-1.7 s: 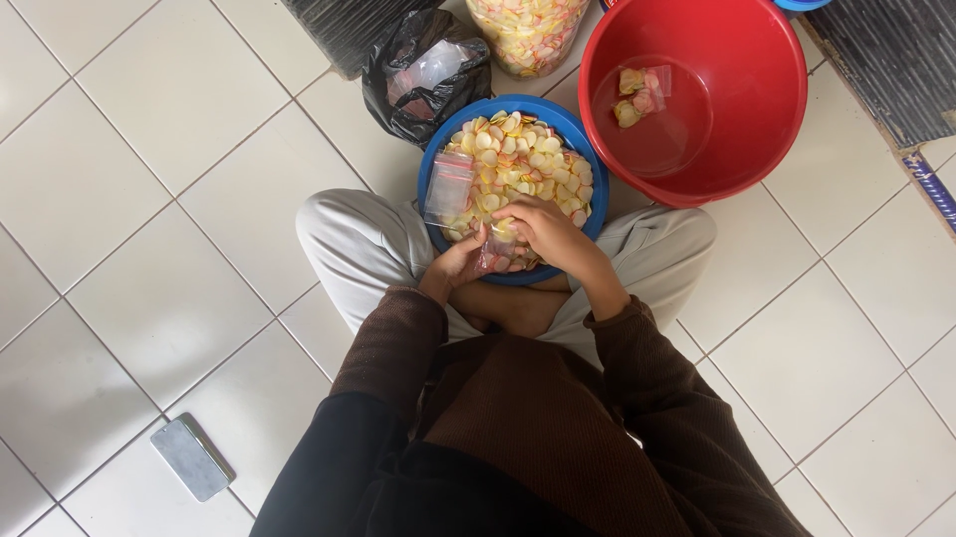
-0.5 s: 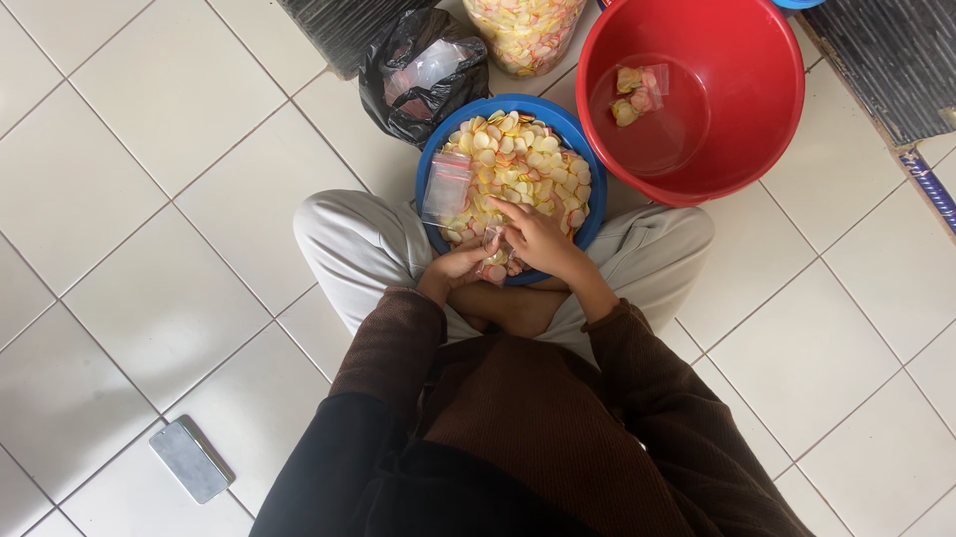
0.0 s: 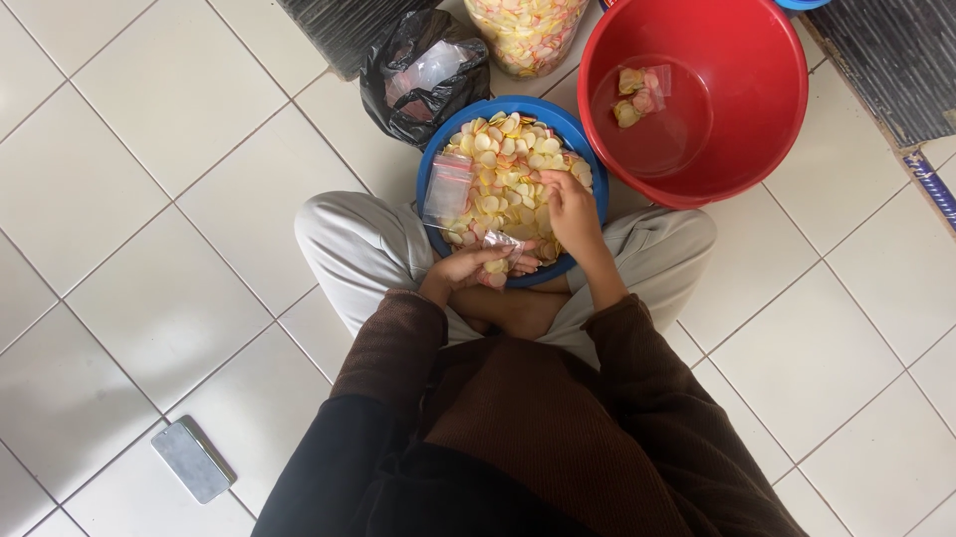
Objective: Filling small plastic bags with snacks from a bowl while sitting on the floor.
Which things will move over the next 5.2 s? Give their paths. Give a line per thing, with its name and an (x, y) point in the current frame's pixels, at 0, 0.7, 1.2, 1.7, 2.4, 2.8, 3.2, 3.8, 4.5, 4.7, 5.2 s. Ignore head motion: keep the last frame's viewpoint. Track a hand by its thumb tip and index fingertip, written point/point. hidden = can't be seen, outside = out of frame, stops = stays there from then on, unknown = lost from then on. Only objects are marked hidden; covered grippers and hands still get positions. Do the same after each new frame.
small clear zip bag: (497, 260) (494, 254) (496, 252) (496, 256) (503, 253) (502, 252) (500, 247) (497, 246) (500, 238) stops
round pale snack chip: hidden hidden hidden hidden (541, 184) (526, 191) (503, 219) hidden hidden hidden hidden
left hand: (523, 244)/(533, 255) (522, 235)/(523, 247) (521, 231)/(526, 247) (523, 230)/(525, 248) (483, 211)/(532, 238) (488, 210)/(527, 238) (481, 212)/(518, 228) (476, 207)/(513, 212) (482, 203)/(525, 219) stops
right hand: (551, 191)/(539, 172) (493, 151)/(503, 137) (538, 150)/(540, 175) (513, 196)/(523, 189) (551, 178)/(532, 165) (533, 191)/(516, 171) (499, 222)/(499, 207) (489, 235)/(494, 222) (532, 144)/(540, 132) (524, 127)/(525, 118) (504, 123)/(504, 120)

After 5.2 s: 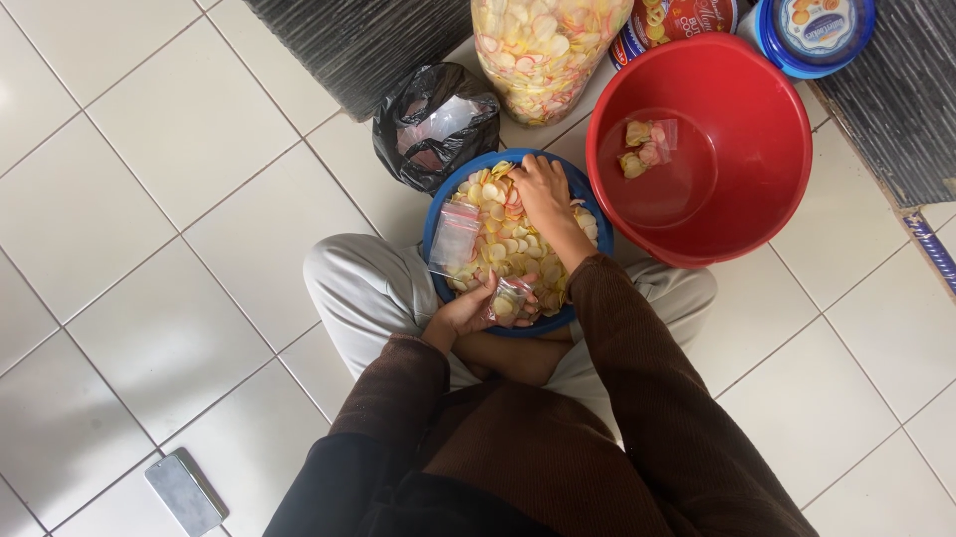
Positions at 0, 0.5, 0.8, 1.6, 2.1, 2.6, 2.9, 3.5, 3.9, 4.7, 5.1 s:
small clear zip bag: (508, 301) (507, 302) (507, 296) (507, 299) (506, 298) (506, 299) (507, 298) (505, 298) (504, 296) (501, 296) (476, 282)
round pale snack chip: hidden hidden hidden hidden (556, 232) (557, 253) (551, 245) (513, 273) hidden hidden hidden
left hand: (494, 266)/(535, 276) (493, 268)/(534, 278) (492, 263)/(533, 271) (492, 267)/(533, 275) (492, 266)/(532, 274) (493, 265)/(533, 274) (492, 266)/(532, 272) (491, 262)/(527, 273) (490, 258)/(527, 273) (489, 260)/(525, 263) (443, 255)/(495, 245)
right hand: (515, 181)/(515, 178) (525, 181)/(518, 179) (554, 202)/(547, 196) (533, 251)/(537, 240) (562, 232)/(556, 232) (564, 227)/(547, 221) (557, 251)/(546, 225) (515, 271)/(498, 253) (517, 274)/(500, 262) (512, 281)/(507, 278) (531, 283)/(532, 288)

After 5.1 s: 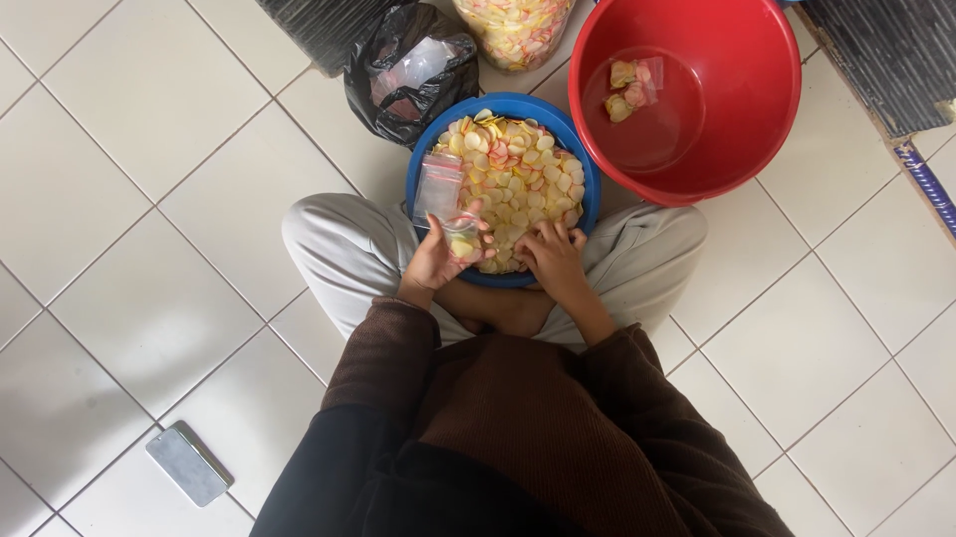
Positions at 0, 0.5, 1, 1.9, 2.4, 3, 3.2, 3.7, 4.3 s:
small clear zip bag: (463, 240) (407, 214) (401, 212) (406, 215) (471, 242) (478, 248) (483, 252) (492, 241) (493, 249)
left hand: (427, 213)/(481, 202) (360, 198)/(406, 169) (356, 198)/(401, 169) (364, 198)/(409, 170) (450, 211)/(491, 214) (453, 206)/(506, 214) (481, 224)/(506, 230) (484, 219)/(485, 200) (495, 227)/(486, 225)
right hand: (518, 235)/(520, 241) (468, 232)/(467, 230) (453, 221)/(457, 208) (441, 241)/(443, 219) (475, 207)/(482, 198) (482, 241)/(495, 230) (489, 232)/(491, 229) (508, 218)/(511, 223) (503, 226)/(508, 228)

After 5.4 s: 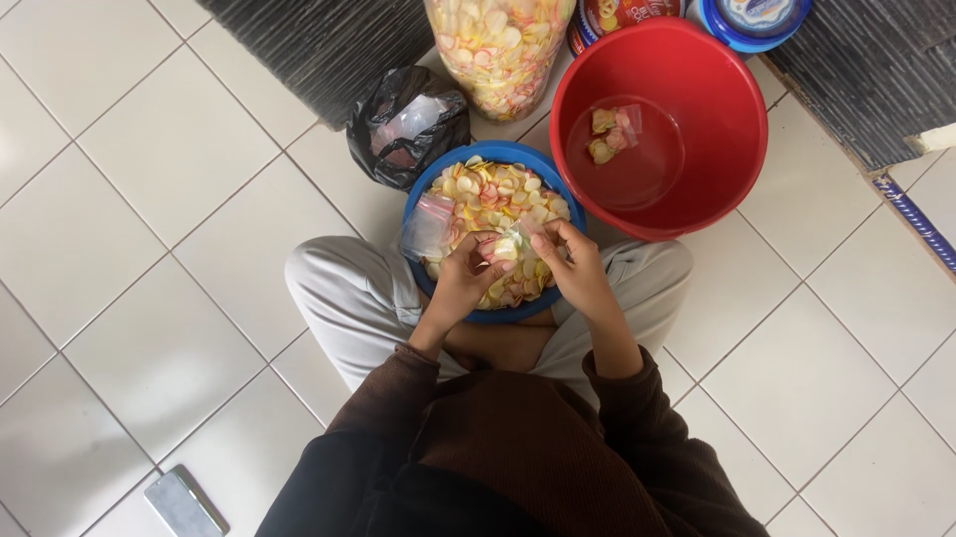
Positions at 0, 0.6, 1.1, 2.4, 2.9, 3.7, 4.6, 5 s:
small clear zip bag: (509, 245) (513, 212) (585, 169) stops
small clear zip bag: hidden hidden hidden (463, 222) (469, 284) (486, 302) (468, 278) (471, 277)
left hand: (511, 265)/(500, 236) (509, 233)/(490, 207) (515, 228)/(501, 195) (439, 222)/(439, 204) (483, 259)/(488, 241) (496, 302)/(498, 277) (450, 257)/(470, 239) (459, 259)/(480, 242)
right hand: (531, 238)/(534, 244) (531, 218)/(537, 216) (546, 205)/(564, 190) (472, 202)/(476, 199) (486, 247)/(487, 247) (490, 304)/(510, 309) (477, 192)/(480, 176) (465, 185)/(473, 172)

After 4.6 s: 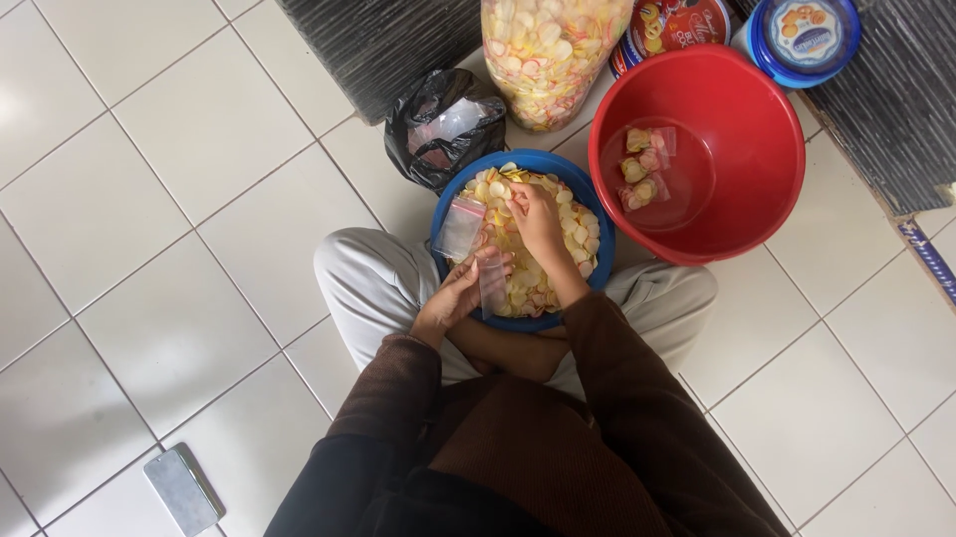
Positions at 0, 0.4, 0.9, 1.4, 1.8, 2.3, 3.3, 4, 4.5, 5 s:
round pale snack chip: hidden hidden (523, 204) (503, 207) (511, 209) (528, 228) (497, 305) hidden hidden hidden
left hand: (477, 263)/(496, 247) (487, 266)/(507, 251) (486, 266)/(508, 251) (493, 267)/(514, 259) (493, 268)/(513, 259) (489, 264)/(513, 256) (486, 262)/(513, 260) (471, 253)/(503, 245) (476, 255)/(506, 248) (487, 256)/(510, 259)
right hand: (507, 201)/(511, 186) (493, 193)/(503, 180) (519, 196)/(519, 184) (499, 213)/(488, 193) (506, 210)/(508, 200) (528, 231)/(528, 213) (487, 266)/(488, 250) (530, 269)/(522, 250) (557, 247)/(550, 238) (495, 252)/(491, 244)

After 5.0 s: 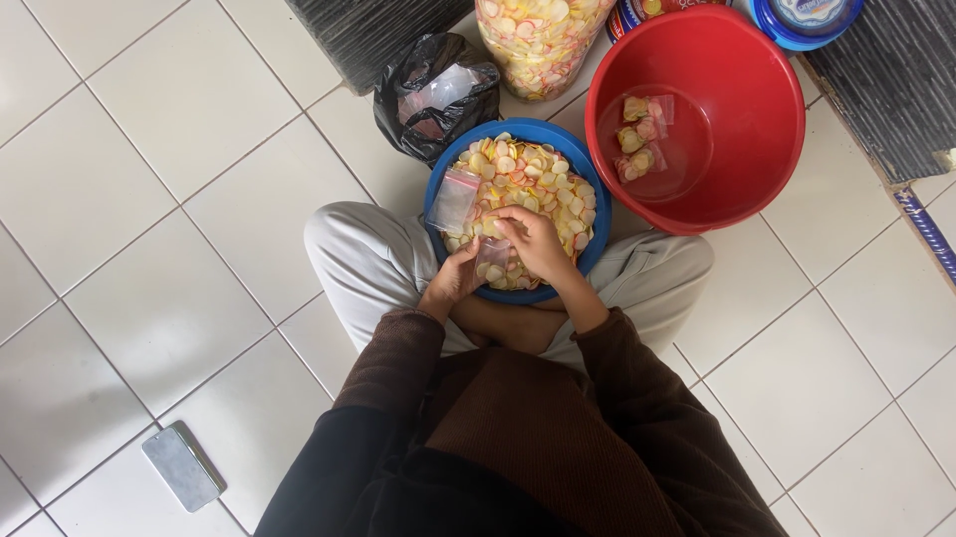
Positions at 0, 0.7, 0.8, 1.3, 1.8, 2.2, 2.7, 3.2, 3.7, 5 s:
round pale snack chip: hidden hidden hidden hidden hidden (517, 215) (517, 237) (520, 231) hidden hidden
left hand: (484, 230)/(507, 232) (474, 223)/(505, 229) (474, 225)/(505, 231) (492, 236)/(512, 255) (516, 273)/(533, 266) (493, 241)/(529, 264) (487, 236)/(522, 252) (485, 238)/(526, 251) (492, 231)/(522, 251) (512, 265)/(533, 256)
right hand: (492, 225)/(488, 217) (498, 229)/(497, 225) (492, 248)/(501, 240) (491, 262)/(502, 265) (539, 205)/(534, 187) (517, 216)/(527, 209) (519, 232)/(522, 231) (518, 221)/(521, 218) (501, 268)/(509, 263) (532, 173)/(527, 167)

